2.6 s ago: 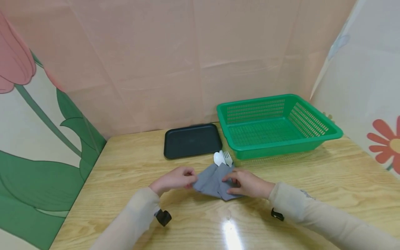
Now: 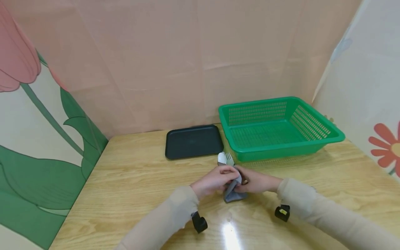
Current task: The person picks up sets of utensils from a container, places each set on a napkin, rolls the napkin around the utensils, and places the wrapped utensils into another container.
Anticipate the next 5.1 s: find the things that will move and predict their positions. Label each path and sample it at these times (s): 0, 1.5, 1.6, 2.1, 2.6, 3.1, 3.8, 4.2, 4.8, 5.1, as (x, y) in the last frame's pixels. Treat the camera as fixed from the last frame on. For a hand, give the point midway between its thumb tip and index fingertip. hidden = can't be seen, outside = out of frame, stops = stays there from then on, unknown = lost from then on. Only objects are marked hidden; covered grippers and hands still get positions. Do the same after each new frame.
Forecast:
left hand: (247, 176) (244, 184) (244, 185) (245, 187) (245, 186) (248, 188) (247, 187) (247, 187) (232, 179) (236, 185)
right hand: (238, 181) (254, 182) (255, 184) (258, 188) (259, 189) (259, 186) (249, 187) (248, 189) stops

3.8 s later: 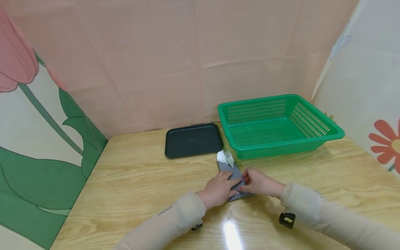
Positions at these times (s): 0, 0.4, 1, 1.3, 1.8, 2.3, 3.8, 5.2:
gray napkin bundle with white utensils: (233, 175) (232, 175) (231, 177) (230, 178) (228, 178) (225, 175) (225, 160) (219, 157)
left hand: (247, 185) (247, 185) (232, 177) (236, 183) (237, 180) (236, 176) (236, 168) (232, 170)
right hand: (248, 186) (248, 187) (247, 187) (246, 189) (243, 191) (242, 188) (239, 174) (241, 180)

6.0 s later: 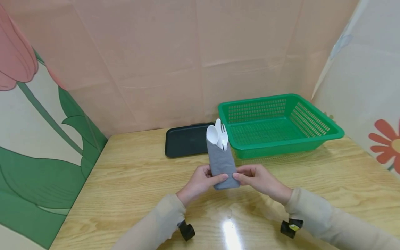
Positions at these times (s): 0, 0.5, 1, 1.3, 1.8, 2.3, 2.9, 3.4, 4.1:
gray napkin bundle with white utensils: (222, 158) (225, 158) (229, 156) (235, 152) (243, 148) (249, 147) (254, 142) (257, 140) (261, 127)
left hand: (233, 173) (236, 174) (241, 170) (242, 164) (250, 163) (255, 162) (247, 145) (244, 146) (245, 147)
right hand: (240, 173) (241, 169) (243, 165) (248, 160) (257, 156) (262, 156) (266, 151) (269, 150) (273, 135)

